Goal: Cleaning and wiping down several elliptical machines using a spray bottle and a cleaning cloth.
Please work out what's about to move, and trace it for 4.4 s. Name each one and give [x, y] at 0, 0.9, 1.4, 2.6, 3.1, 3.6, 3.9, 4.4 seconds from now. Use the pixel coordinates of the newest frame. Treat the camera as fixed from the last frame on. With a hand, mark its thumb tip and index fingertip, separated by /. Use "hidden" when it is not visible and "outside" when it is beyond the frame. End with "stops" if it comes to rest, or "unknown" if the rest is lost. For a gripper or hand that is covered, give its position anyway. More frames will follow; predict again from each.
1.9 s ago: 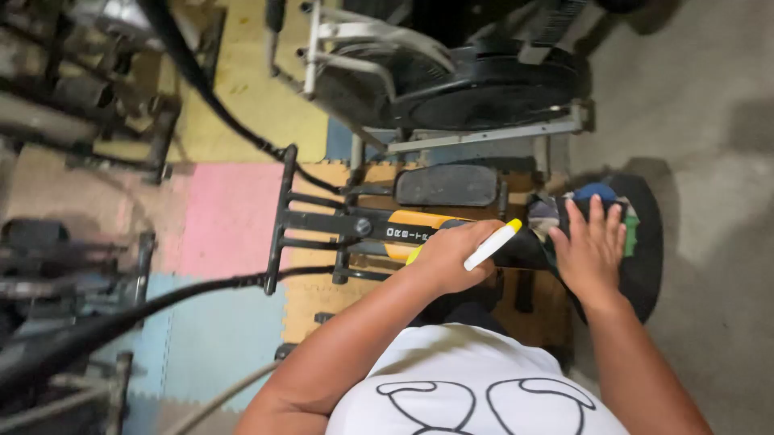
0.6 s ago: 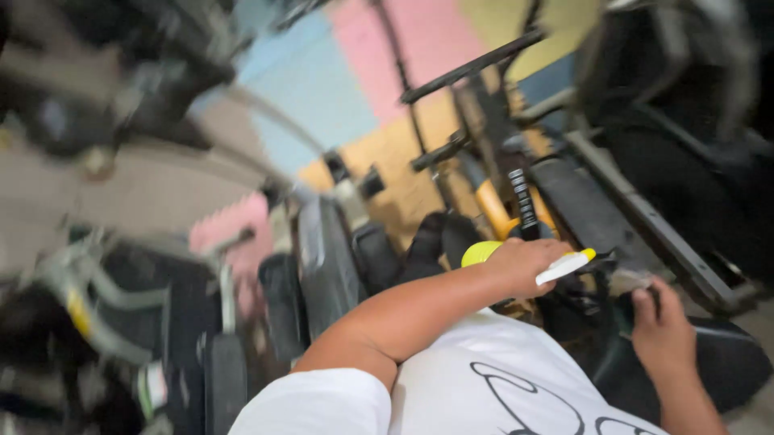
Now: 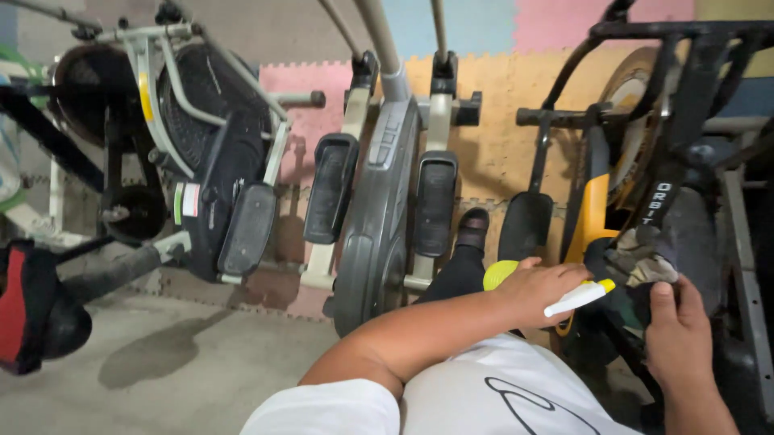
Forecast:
yellow spray bottle with white head: [547, 288] [608, 243] [686, 132] [726, 149] [704, 170] [704, 150] [677, 206] [628, 195]
multicolored patchwork cleaning cloth: [631, 268] [725, 249] outside [701, 319] [747, 313] [717, 351] outside [709, 291]
left hand: [568, 314]/[590, 276] [623, 270]/[664, 232] [684, 156]/[737, 131] [711, 157]/[763, 173] [689, 182]/[743, 193] [684, 160]/[741, 172] [665, 216]/[716, 220] [614, 203]/[659, 207]
right hand: [662, 285]/[669, 272] [755, 280]/[739, 268] outside [708, 337]/[704, 333] [754, 341]/[752, 337] [692, 367]/[705, 364] outside [688, 285]/[718, 289]

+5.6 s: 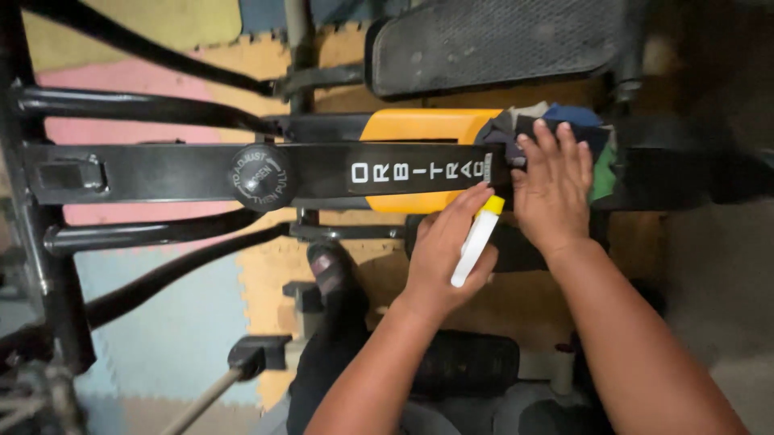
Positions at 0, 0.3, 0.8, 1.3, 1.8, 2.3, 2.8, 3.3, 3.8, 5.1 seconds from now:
yellow spray bottle with white head: [472, 244] [450, 264] [415, 277] [527, 150] [484, 103] [481, 115] [475, 127] [473, 127] [479, 121] [481, 123]
multicolored patchwork cleaning cloth: [554, 145] [554, 151] [555, 151] [558, 149] [559, 146] [589, 178] [603, 191] [562, 188] [573, 148] [594, 200]
left hand: [485, 252]/[486, 192] [465, 268]/[462, 217] [433, 280]/[434, 227] [567, 161]/[643, 116] [495, 136]/[538, 95] [492, 148]/[532, 123] [496, 164]/[513, 148] [512, 167]/[518, 142] [515, 150]/[509, 131] [493, 152]/[519, 135]
right hand: [518, 176]/[524, 139] [520, 175]/[527, 142] [519, 174]/[529, 139] [509, 170]/[518, 134] [516, 175]/[524, 139] [551, 205]/[570, 166] [566, 220]/[583, 185] [527, 202]/[546, 169] [524, 136]/[541, 114] [576, 204]/[592, 200]

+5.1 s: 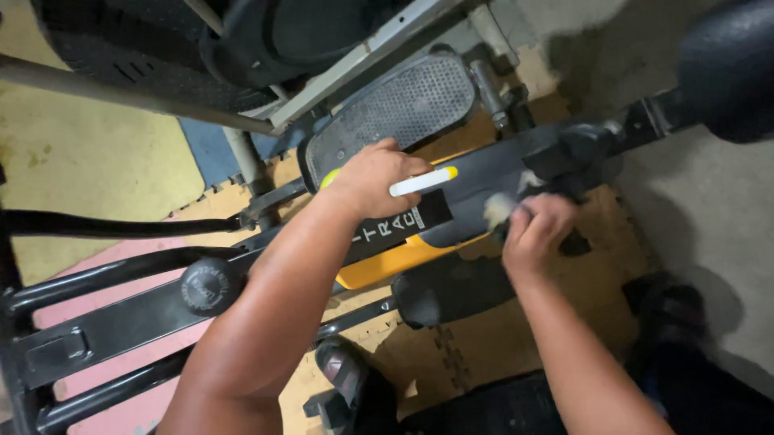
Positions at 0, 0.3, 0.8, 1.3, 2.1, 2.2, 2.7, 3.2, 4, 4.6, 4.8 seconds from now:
yellow spray bottle with white head: [392, 182] [396, 185] [398, 187] [401, 186] [399, 185] [400, 186] [399, 188] [422, 183] [420, 178] [418, 179] [415, 169]
multicolored patchwork cleaning cloth: [520, 205] [538, 175] [567, 124] [578, 121] [585, 182] [579, 186] [495, 195] [556, 185] [732, 159] [563, 201] [533, 206]
left hand: [411, 200]/[426, 180] [415, 204]/[432, 182] [418, 206]/[437, 182] [421, 204]/[440, 182] [422, 207]/[443, 181] [423, 205]/[444, 179] [423, 205]/[438, 185] [440, 191]/[462, 168] [432, 188]/[449, 165] [432, 190]/[450, 165] [431, 180]/[446, 158]
right hand: [509, 214]/[519, 206] [576, 136]/[585, 126] [571, 147]/[562, 133] [549, 125]/[548, 109] [602, 158]/[610, 149] [582, 180]/[618, 162] [468, 229]/[460, 203] [771, 133]/outside outside [590, 181]/[590, 169] [515, 220]/[526, 203]

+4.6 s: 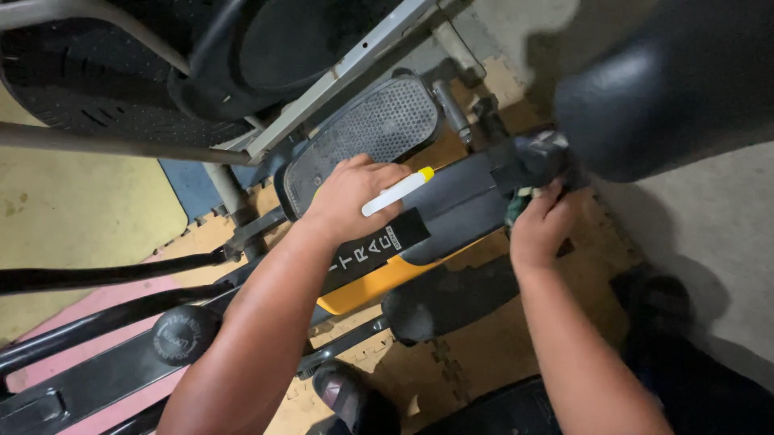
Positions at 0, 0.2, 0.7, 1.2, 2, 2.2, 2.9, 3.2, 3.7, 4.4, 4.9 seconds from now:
yellow spray bottle with white head: [380, 196] [375, 187] [361, 174] [345, 177] [343, 187] [343, 190] [339, 194] [349, 187] [354, 172] [346, 403] [332, 347]
multicolored patchwork cleaning cloth: [527, 203] [499, 210] [433, 178] [471, 189] [431, 172] [471, 156] [463, 161] [456, 165] [418, 189] [414, 196] [267, 275]
left hand: [394, 205]/[409, 179] [392, 195]/[405, 173] [385, 181]/[387, 142] [382, 185]/[392, 148] [377, 200]/[393, 171] [374, 204]/[391, 174] [370, 204]/[387, 188] [374, 191]/[392, 163] [382, 182]/[383, 139] [352, 381]/[334, 359] [339, 336]/[317, 317]
right hand: [549, 182]/[549, 170] [484, 225]/[492, 208] [394, 204]/[388, 193] [448, 232]/[447, 209] [389, 190]/[397, 182] [424, 170]/[435, 173] [428, 170]/[427, 163] [428, 189]/[419, 176] [404, 208]/[398, 199] [402, 206]/[400, 195] [261, 318]/[254, 288]

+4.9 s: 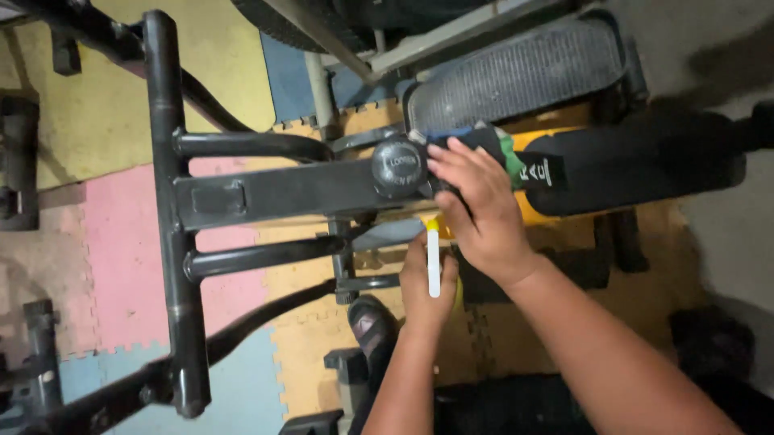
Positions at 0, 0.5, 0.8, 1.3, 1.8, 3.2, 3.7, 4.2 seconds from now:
yellow spray bottle with white head: [437, 266] [441, 271] [440, 266] [474, 272] [491, 280] [488, 275] [500, 275] [495, 270]
multicolored patchwork cleaning cloth: [469, 151] [579, 180] [519, 215] [542, 219] [568, 210] [616, 145] [681, 197] [643, 215]
left hand: [448, 258]/[428, 234] [452, 264]/[420, 230] [448, 262]/[423, 233] [481, 277]/[471, 240] [497, 287]/[492, 252] [503, 282]/[502, 245] [508, 281]/[508, 244] [503, 274]/[501, 238]
right hand: [448, 192]/[444, 162] [564, 199]/[576, 181] [490, 248]/[500, 214] [548, 243]/[546, 224] [551, 238]/[557, 219] [577, 138]/[587, 129] [658, 208]/[677, 194] [673, 185]/[653, 161]

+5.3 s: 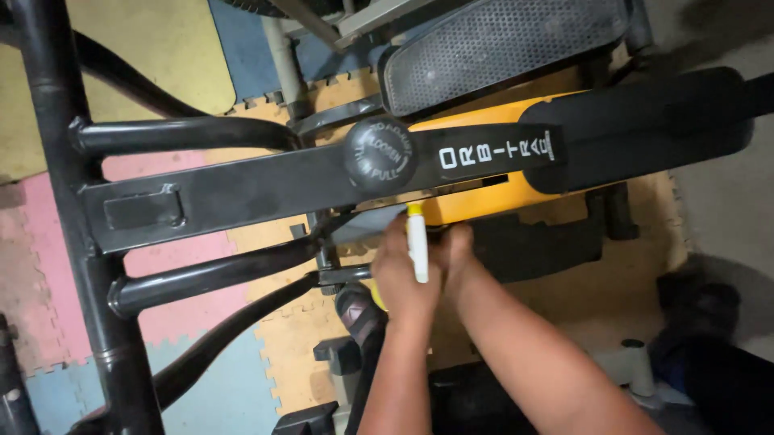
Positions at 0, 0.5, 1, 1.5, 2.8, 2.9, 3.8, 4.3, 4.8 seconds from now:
yellow spray bottle with white head: [406, 256] [405, 254] [411, 255] [467, 271] hidden hidden hidden hidden hidden
multicolored patchwork cleaning cloth: hidden [550, 211] [516, 231] [610, 142] outside hidden hidden hidden hidden
left hand: [423, 243]/[406, 216] [418, 255]/[397, 219] [421, 257]/[405, 217] [488, 272]/[485, 229] unknown
right hand: [467, 192]/[436, 187] [582, 170]/[553, 153] [565, 205]/[549, 202] [582, 157]/[580, 131] outside unknown

